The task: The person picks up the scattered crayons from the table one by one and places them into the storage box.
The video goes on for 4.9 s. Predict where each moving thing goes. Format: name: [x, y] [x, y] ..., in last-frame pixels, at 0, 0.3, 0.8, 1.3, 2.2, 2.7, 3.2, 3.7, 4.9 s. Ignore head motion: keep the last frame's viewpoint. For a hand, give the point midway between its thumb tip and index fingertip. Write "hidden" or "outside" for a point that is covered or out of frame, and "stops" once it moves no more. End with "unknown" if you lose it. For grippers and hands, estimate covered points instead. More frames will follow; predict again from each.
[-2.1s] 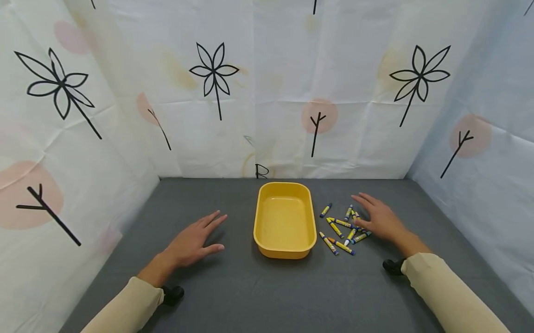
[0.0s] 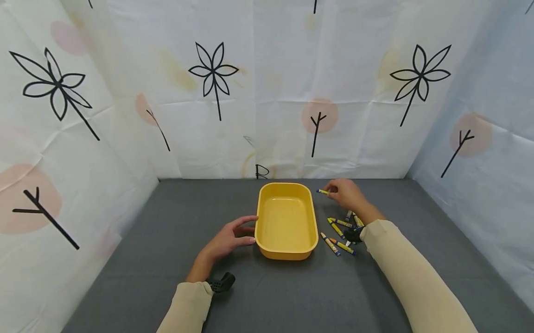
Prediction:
dark-tipped crayon in yellow wrapper: [325, 192] [317, 187] [295, 186] [281, 198] stops
olive-tipped crayon in yellow wrapper: [343, 223] [343, 223] [343, 223] [343, 223] [343, 223] [343, 223] [343, 223] [339, 222] [306, 183]
right hand: [326, 195] [316, 189] [296, 189] [283, 199] [282, 197] [301, 187] [328, 207] [338, 223] [305, 182]

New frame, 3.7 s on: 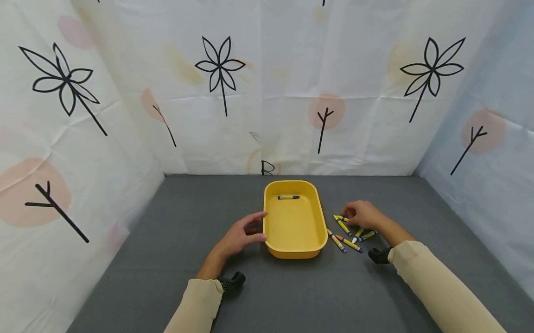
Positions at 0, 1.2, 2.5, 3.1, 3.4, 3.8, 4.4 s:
olive-tipped crayon in yellow wrapper: [345, 219] [312, 180] [283, 199] stops
right hand: [345, 220] [311, 179] [284, 199] [295, 189] [315, 194] [332, 209] [335, 221]

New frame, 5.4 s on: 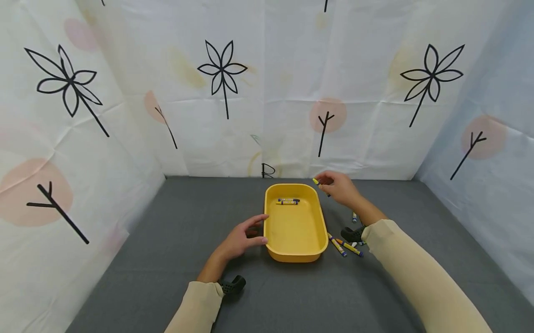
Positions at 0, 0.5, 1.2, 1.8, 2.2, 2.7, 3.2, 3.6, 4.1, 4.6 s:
yellow crayon: [321, 187] [298, 185] [285, 202] [288, 206] stops
orange crayon: [350, 247] [350, 247] [350, 247] [350, 247] [350, 247] [350, 247] [350, 247] [348, 248] [345, 218] [328, 195]
right hand: [317, 184] [295, 185] [285, 201] [290, 191] [310, 191] [330, 215] [339, 240] [340, 243] [339, 214] [321, 189]

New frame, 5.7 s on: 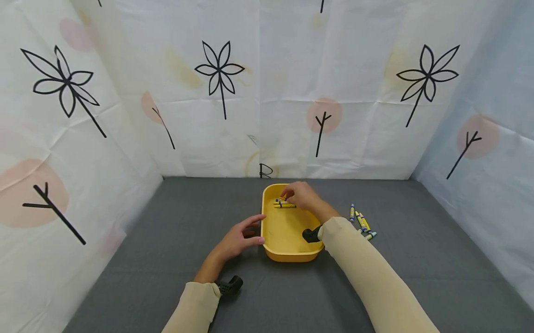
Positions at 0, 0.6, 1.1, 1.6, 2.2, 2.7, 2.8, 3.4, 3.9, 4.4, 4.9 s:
cream-tipped crayon in yellow wrapper: [334, 245] [334, 245] [334, 245] [334, 245] [334, 245] [334, 243] [334, 243] [336, 208] [310, 191] [289, 198] [285, 209]
right hand: [283, 200] [281, 206] [287, 194] [315, 199] [327, 230] [329, 241] [329, 241] [334, 206] [308, 190] [288, 198] [284, 208]

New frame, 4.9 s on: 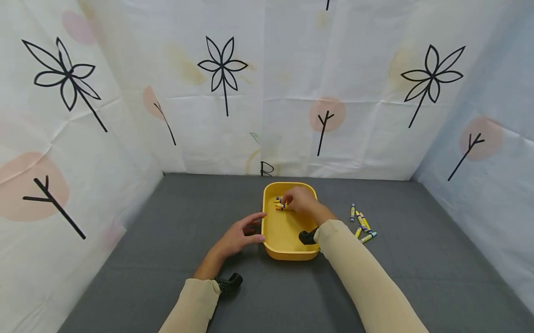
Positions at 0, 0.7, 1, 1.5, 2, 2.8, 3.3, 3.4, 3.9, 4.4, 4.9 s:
blue crayon: [352, 213] [352, 213] [352, 213] [352, 213] [352, 213] [349, 205] [335, 189] [332, 186] [308, 185] [290, 197] [287, 211]
right hand: [285, 207] [290, 196] [303, 188] [332, 193] [348, 206] [351, 203] [334, 188] [331, 185] [304, 184] [289, 197] [284, 210]

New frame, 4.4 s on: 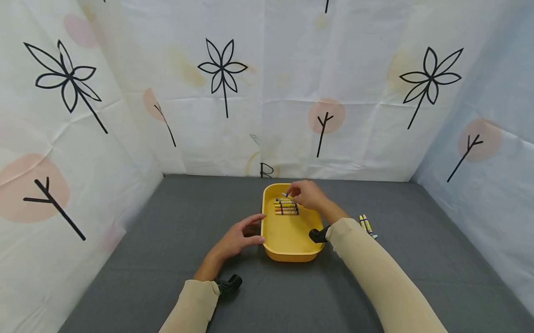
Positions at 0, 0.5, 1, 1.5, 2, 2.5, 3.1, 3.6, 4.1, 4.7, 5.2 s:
blue crayon: [290, 198] [287, 212] [287, 219] stops
pale pink crayon: [367, 224] [367, 224] [367, 224] [367, 224] [367, 224] [367, 224] [370, 227] [358, 205] [330, 190] [302, 194] [291, 213]
right hand: [289, 198] [283, 211] [293, 198] [325, 196] [353, 208] [367, 219] [368, 223] [356, 201] [327, 186] [297, 192] [285, 210]

